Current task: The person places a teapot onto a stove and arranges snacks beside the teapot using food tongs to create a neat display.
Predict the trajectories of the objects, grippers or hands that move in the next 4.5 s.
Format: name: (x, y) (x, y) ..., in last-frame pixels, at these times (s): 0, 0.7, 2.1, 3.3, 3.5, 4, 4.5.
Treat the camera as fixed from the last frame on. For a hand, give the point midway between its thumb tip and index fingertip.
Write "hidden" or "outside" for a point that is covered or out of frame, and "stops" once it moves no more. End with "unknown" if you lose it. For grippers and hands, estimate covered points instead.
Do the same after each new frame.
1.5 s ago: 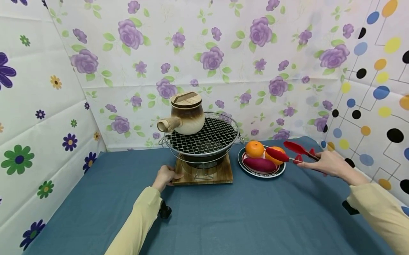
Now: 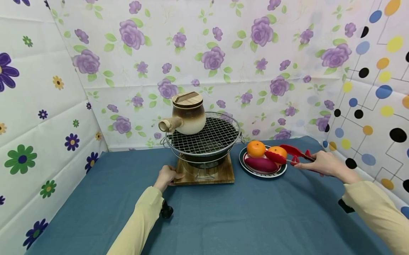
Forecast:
red food tongs: (305, 159) (305, 159) (308, 156) (309, 146) (309, 145) (308, 142) (305, 136)
orange: (277, 155) (277, 155) (280, 151) (278, 139) (278, 137) (276, 132) (273, 126)
right hand: (300, 166) (300, 167) (302, 166) (300, 157) (302, 156) (299, 151) (297, 146)

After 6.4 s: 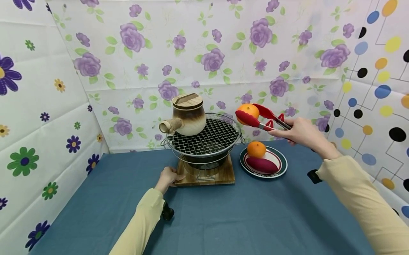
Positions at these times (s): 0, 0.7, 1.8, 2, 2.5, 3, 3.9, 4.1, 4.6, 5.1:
red food tongs: (281, 124) (268, 123) (253, 124) (252, 123) (249, 123) (247, 123) (246, 123) (247, 123) (252, 122) (260, 122)
orange: (247, 115) (236, 115) (224, 116) (223, 115) (220, 115) stops
right hand: (273, 134) (260, 133) (246, 132) (244, 131) (241, 130) (242, 131) (240, 132) (240, 132) (244, 128) (254, 123)

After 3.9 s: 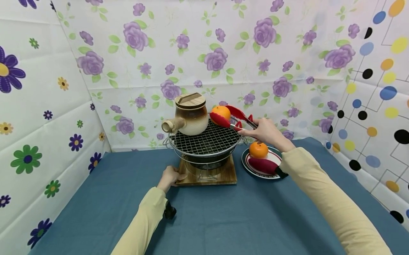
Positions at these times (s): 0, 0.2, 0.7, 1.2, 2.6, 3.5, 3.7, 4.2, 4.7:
red food tongs: (249, 123) (250, 123) (255, 123) (263, 123) (289, 130) (290, 141) (289, 143) (288, 146) (285, 148)
right hand: (243, 133) (243, 132) (247, 129) (257, 123) (280, 132) (284, 145) (283, 147) (282, 151) (281, 153)

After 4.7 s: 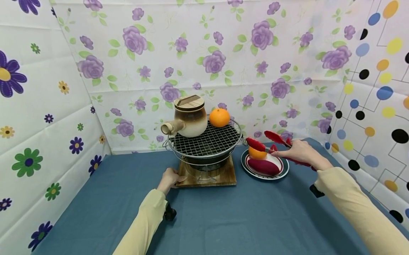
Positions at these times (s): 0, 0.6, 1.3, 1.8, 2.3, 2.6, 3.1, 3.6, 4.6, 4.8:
right hand: (279, 154) (277, 156) (275, 157) (273, 158) (272, 159) (272, 158) (271, 157) (271, 157) (274, 158) (274, 158)

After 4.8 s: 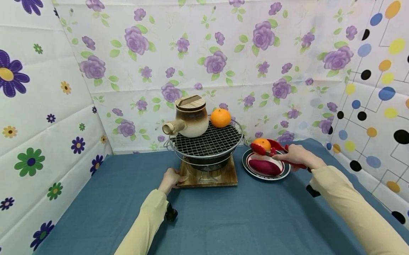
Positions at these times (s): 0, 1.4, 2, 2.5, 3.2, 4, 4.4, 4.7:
red food tongs: (282, 151) (289, 147) (291, 146) (293, 144) (294, 143) (295, 139) stops
orange: (261, 147) (264, 141) (266, 140) (266, 137) (265, 136) (265, 132) stops
right hand: (276, 158) (282, 155) (285, 154) (285, 152) (286, 151) (287, 148) stops

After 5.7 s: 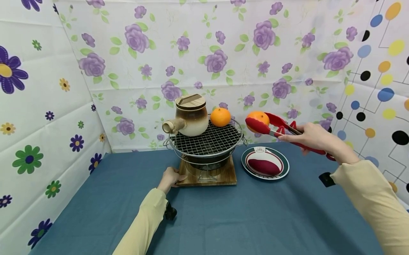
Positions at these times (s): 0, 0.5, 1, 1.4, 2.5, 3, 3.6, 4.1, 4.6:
red food tongs: (292, 130) (287, 129) (279, 129) (274, 130) (269, 133) (265, 133) (263, 134) (263, 134) (268, 133)
orange: (258, 122) (252, 120) (243, 122) (238, 123) (233, 127) (231, 127) stops
right hand: (284, 139) (278, 138) (273, 138) (268, 139) (264, 141) (260, 143) (259, 143) (260, 143) (262, 141)

